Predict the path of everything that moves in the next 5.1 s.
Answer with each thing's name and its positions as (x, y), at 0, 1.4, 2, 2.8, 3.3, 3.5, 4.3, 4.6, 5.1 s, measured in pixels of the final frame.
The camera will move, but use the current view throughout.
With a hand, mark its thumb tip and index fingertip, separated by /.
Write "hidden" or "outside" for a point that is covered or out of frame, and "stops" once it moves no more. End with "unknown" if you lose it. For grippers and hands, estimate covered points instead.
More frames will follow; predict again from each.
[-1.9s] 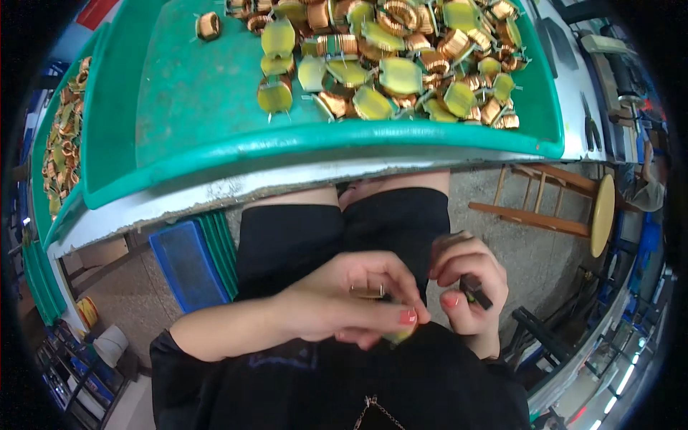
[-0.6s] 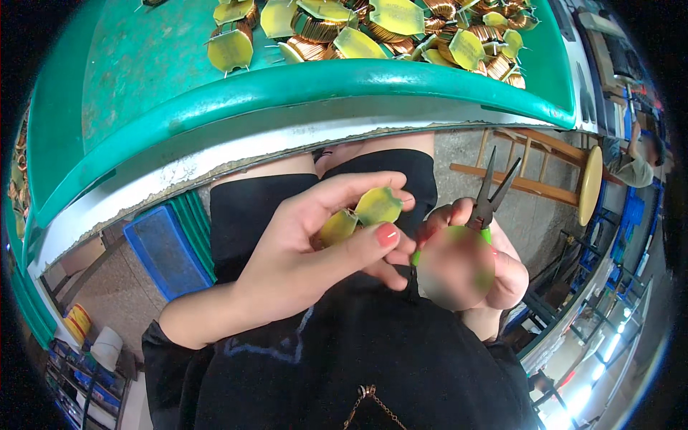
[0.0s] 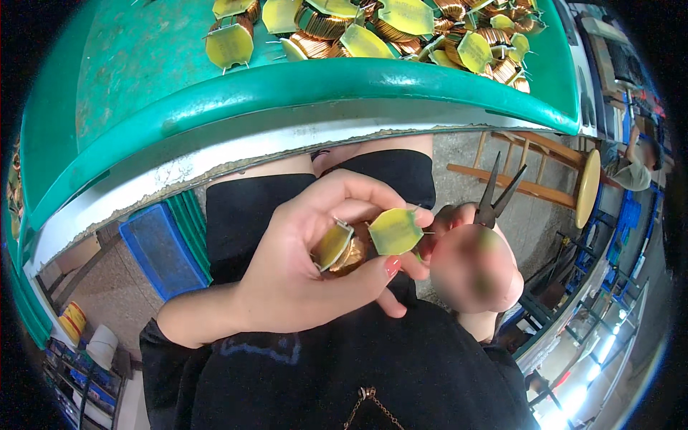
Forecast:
green-handled pliers: (486, 214) (450, 237) (433, 238) (429, 235) (427, 231) (427, 229) (455, 217) (446, 221) (430, 231)
copper coil with yellow base: (392, 232) (387, 207) (401, 241) (404, 241) (401, 238) (401, 239) (402, 227) (401, 230) (410, 236)
copper coil with yellow base: (340, 248) (335, 215) (342, 233) (344, 237) (344, 236) (342, 237) (347, 226) (353, 216) (359, 215)
left hand: (395, 274)/(411, 203) (391, 255)/(369, 185) (393, 287)/(390, 218) (394, 285)/(403, 222) (397, 280)/(401, 218) (393, 279)/(399, 220) (396, 267)/(391, 201) (385, 255)/(393, 201) (387, 233)/(403, 212)
right hand: (493, 254)/(454, 222) (430, 256)/(431, 229) (422, 253)/(433, 233) (417, 248)/(433, 231) (414, 244)/(432, 227) (413, 242)/(432, 224) (443, 234)/(442, 222) (433, 231)/(440, 214) (414, 241)/(427, 217)

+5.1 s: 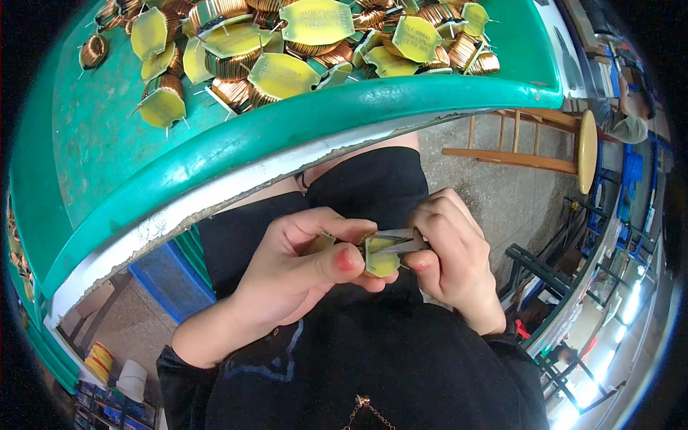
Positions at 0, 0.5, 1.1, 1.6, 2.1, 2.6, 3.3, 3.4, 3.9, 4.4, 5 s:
green-handled pliers: (409, 240) (399, 229) (442, 170) (437, 237) (428, 242) (425, 242) (484, 237) (484, 225) (438, 230) (434, 231) (433, 223)
copper coil with yellow base: (378, 256) (372, 242) (401, 214) (382, 237) (394, 235) (396, 235) (390, 230) (393, 234) (406, 257) (402, 255) (402, 240)
copper coil with yellow base: (323, 243) (323, 244) (360, 216) (324, 244) (335, 240) (337, 241) (334, 235) (339, 236) (349, 253) (344, 247) (338, 245)
left hand: (350, 259)/(371, 229) (377, 265)/(369, 211) (412, 241)/(392, 208) (386, 275)/(365, 213) (399, 278)/(379, 218) (401, 273)/(384, 222) (401, 264)/(386, 210) (400, 265)/(390, 211) (395, 261)/(410, 239) (392, 253)/(402, 246) (411, 278)/(397, 222)
right hand: (392, 254)/(405, 225) (391, 245)/(412, 232) (452, 193)/(446, 173) (427, 249)/(432, 221) (414, 257)/(430, 225) (411, 255)/(430, 225) (443, 246)/(447, 223) (452, 242)/(450, 225) (434, 244)/(434, 234) (427, 247)/(432, 236) (427, 239)/(436, 229)

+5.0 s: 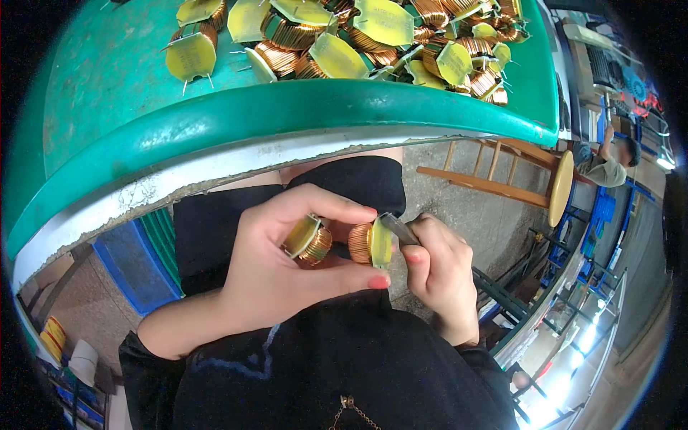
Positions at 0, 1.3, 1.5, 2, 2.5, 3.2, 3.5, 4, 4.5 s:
green-handled pliers: (402, 232) (414, 224) (424, 225) (417, 231) (467, 243) (416, 279) (421, 284) (427, 291) (433, 303)
copper coil with yellow base: (372, 243) (379, 238) (387, 242) (385, 248) (383, 249) (378, 258) (383, 267) (388, 277) (398, 290)
copper coil with yellow base: (308, 240) (321, 237) (326, 242) (322, 248) (318, 248) (309, 256) (310, 265) (312, 276) (319, 292)
left hand: (377, 280)/(369, 224) (386, 282)/(366, 228) (386, 289)/(368, 232) (390, 297)/(370, 240) (382, 301)/(361, 242) (375, 305)/(356, 250) (373, 304)/(360, 258) (385, 306)/(366, 271) (392, 315)/(373, 287)
right hand: (394, 247)/(404, 238) (392, 236)/(411, 220) (401, 237)/(412, 220) (398, 244)/(408, 222) (424, 256)/(417, 229) (398, 292)/(401, 251) (400, 299)/(407, 259) (413, 300)/(412, 253) (406, 310)/(415, 263)

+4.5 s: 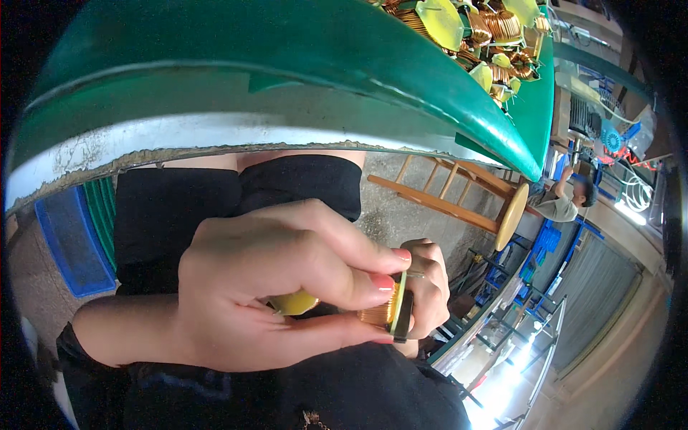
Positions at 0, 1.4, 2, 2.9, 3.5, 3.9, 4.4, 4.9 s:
green-handled pliers: (404, 317) hidden (432, 176) (419, 175) (387, 195) (390, 190) (387, 192) (386, 228)
right hand: (378, 324)/(383, 274) (441, 196)/(411, 201) (433, 194)/(397, 189) (421, 169)/(391, 167) (404, 200)/(375, 188) (403, 197)/(374, 185) (404, 198)/(370, 190) (401, 226)/(365, 215)

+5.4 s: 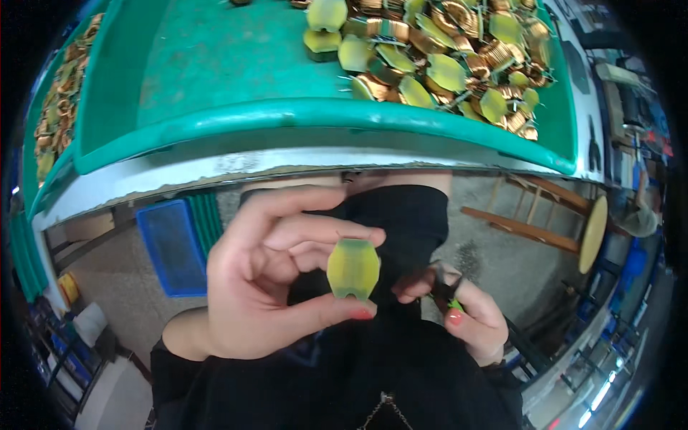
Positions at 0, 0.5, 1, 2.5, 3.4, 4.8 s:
green-handled pliers: (445, 292) (432, 253) (420, 256) (433, 246) (426, 241) (433, 256)
copper coil with yellow base: (353, 269) (365, 258) (378, 267) (396, 229) (402, 238) (411, 235)
left hand: (353, 308)/(348, 190) (365, 305)/(362, 226) (370, 308)/(381, 246) (379, 252)/(389, 209) (390, 280)/(394, 218) (400, 275)/(403, 221)
right hand: (441, 314)/(408, 290) (410, 267)/(422, 246) (401, 270)/(414, 247) (418, 255)/(427, 237) (405, 252)/(426, 237) (415, 264)/(430, 242)

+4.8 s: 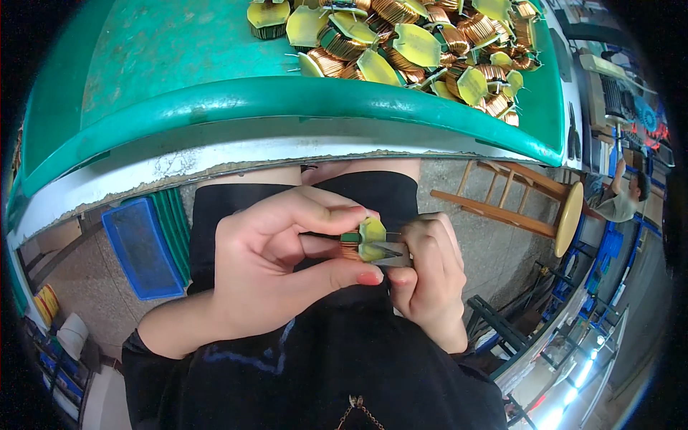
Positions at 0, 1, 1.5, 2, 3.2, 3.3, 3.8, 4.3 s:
green-handled pliers: (396, 254) (403, 233) (392, 233) (393, 236) (431, 219) (426, 220) (419, 222) (427, 227)
left hand: (357, 280)/(356, 220) (351, 230)/(376, 231) (351, 232)/(373, 244) (354, 234)/(373, 252) (368, 276)/(366, 209) (368, 277)/(366, 211) (371, 286)/(368, 222) unknown
right hand: (375, 264)/(392, 237) (402, 248)/(402, 239) (388, 249)/(391, 242) (387, 252)/(393, 245) (398, 238)/(407, 228) (403, 238)/(407, 227) (394, 235)/(410, 223) (402, 243)/(406, 226)

